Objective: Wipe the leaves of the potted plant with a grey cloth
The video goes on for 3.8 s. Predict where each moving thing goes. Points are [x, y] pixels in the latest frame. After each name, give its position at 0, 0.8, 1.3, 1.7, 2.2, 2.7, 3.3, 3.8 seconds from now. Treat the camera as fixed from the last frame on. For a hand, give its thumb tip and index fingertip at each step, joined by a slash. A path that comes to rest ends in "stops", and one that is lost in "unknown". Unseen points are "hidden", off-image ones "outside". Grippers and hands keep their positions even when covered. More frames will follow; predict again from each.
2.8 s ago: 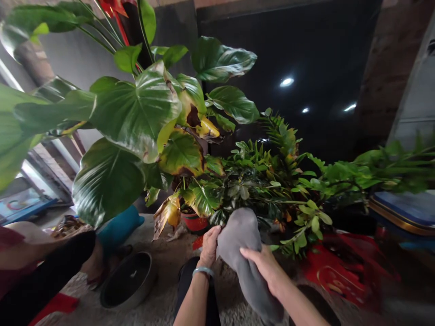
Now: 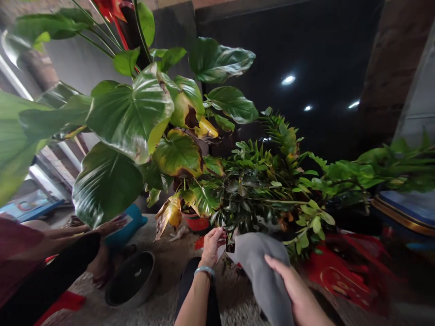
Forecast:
grey cloth: [264, 272] [237, 243] [250, 254] [251, 272] [271, 274] [261, 261] [269, 274] [266, 258]
right hand: [267, 247]/[263, 255] [237, 246]/[238, 243] [249, 254]/[248, 251] [255, 266]/[256, 268] [275, 256]/[273, 259] [261, 242]/[258, 244] [270, 250]/[269, 253] [268, 236]/[265, 239]

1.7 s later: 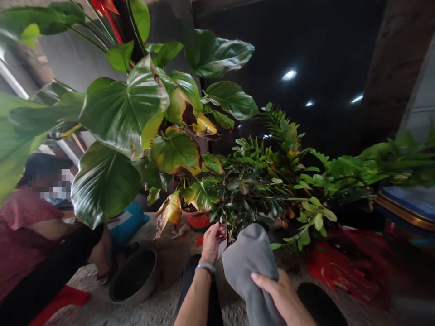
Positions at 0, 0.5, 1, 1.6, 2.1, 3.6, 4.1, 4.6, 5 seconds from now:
grey cloth: [252, 269] [272, 272] [262, 258] [270, 271] [266, 256] [224, 213] [227, 216] [234, 222] [237, 261]
left hand: [221, 222]/[221, 230] [238, 227]/[236, 229] [239, 234]/[232, 238] [240, 235]/[235, 235] [240, 234]/[235, 235] [209, 219]/[221, 219] [211, 220]/[223, 216] stops
right hand: [256, 264]/[257, 265] [276, 253]/[274, 256] [261, 239]/[259, 242] [271, 248]/[270, 251] [269, 234]/[265, 236] [226, 220]/[227, 218] [229, 225]/[230, 224] [235, 224]/[234, 221] [239, 265]/[238, 255]

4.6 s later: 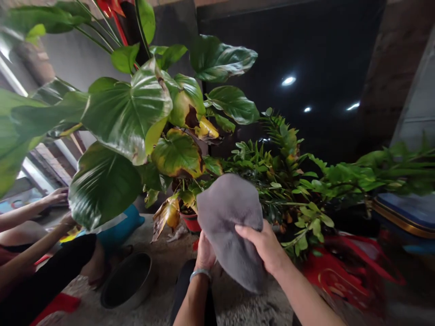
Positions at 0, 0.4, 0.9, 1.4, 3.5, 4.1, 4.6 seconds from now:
grey cloth: [233, 226] [236, 266] [251, 263] [274, 276] [263, 226] [238, 211] [234, 217]
left hand: [207, 224]/[217, 220] [207, 223]/[218, 219] [210, 224]/[220, 220] [228, 231]/[232, 231] [218, 223]/[215, 214] [216, 222]/[218, 218] [211, 222]/[215, 219]
right hand: [234, 229]/[234, 225] [238, 270]/[236, 260] [255, 261]/[256, 254] [279, 258]/[276, 263] [260, 226]/[261, 222] [237, 223]/[237, 220] [236, 227]/[236, 222]

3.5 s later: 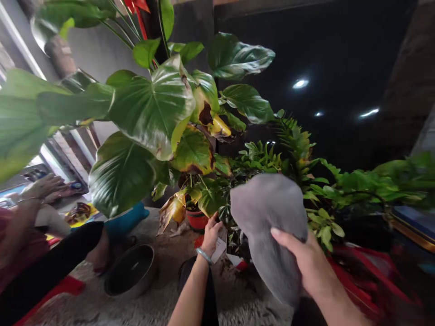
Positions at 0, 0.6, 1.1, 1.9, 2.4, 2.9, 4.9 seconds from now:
grey cloth: [271, 228] [246, 211] [241, 217] [233, 264] [248, 261] [272, 251] [298, 203]
left hand: [221, 221]/[219, 212] [220, 221]/[222, 216] [215, 220]/[220, 217] [213, 217]/[219, 213] [217, 218]/[221, 212] [218, 219]/[221, 218] unknown
right hand: [269, 227]/[268, 224] [244, 222]/[243, 220] [244, 226]/[243, 222] [236, 264]/[234, 254] [250, 254]/[251, 251] [278, 232]/[272, 237] [292, 213]/[293, 211]

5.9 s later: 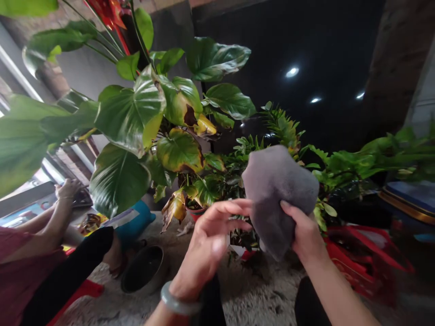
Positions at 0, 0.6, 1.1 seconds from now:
grey cloth: [279, 195] [233, 203] [228, 206]
left hand: [214, 211]/[216, 205] [218, 217]/[221, 216] [211, 218]/[220, 213]
right hand: [276, 203]/[276, 198] [237, 212]/[237, 211] [231, 216]/[230, 216]

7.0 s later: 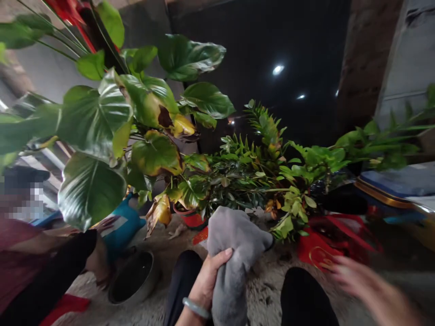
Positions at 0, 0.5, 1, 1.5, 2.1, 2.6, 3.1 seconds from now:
grey cloth: [235, 254] [253, 201] [248, 198] [241, 197] [238, 222] [226, 217] [223, 217]
left hand: [234, 250]/[232, 243] [257, 232]/[251, 214] [212, 218]/[212, 214] [211, 222]/[214, 216] [211, 222]/[214, 216] [210, 220]/[217, 219] [206, 218]/[217, 220]

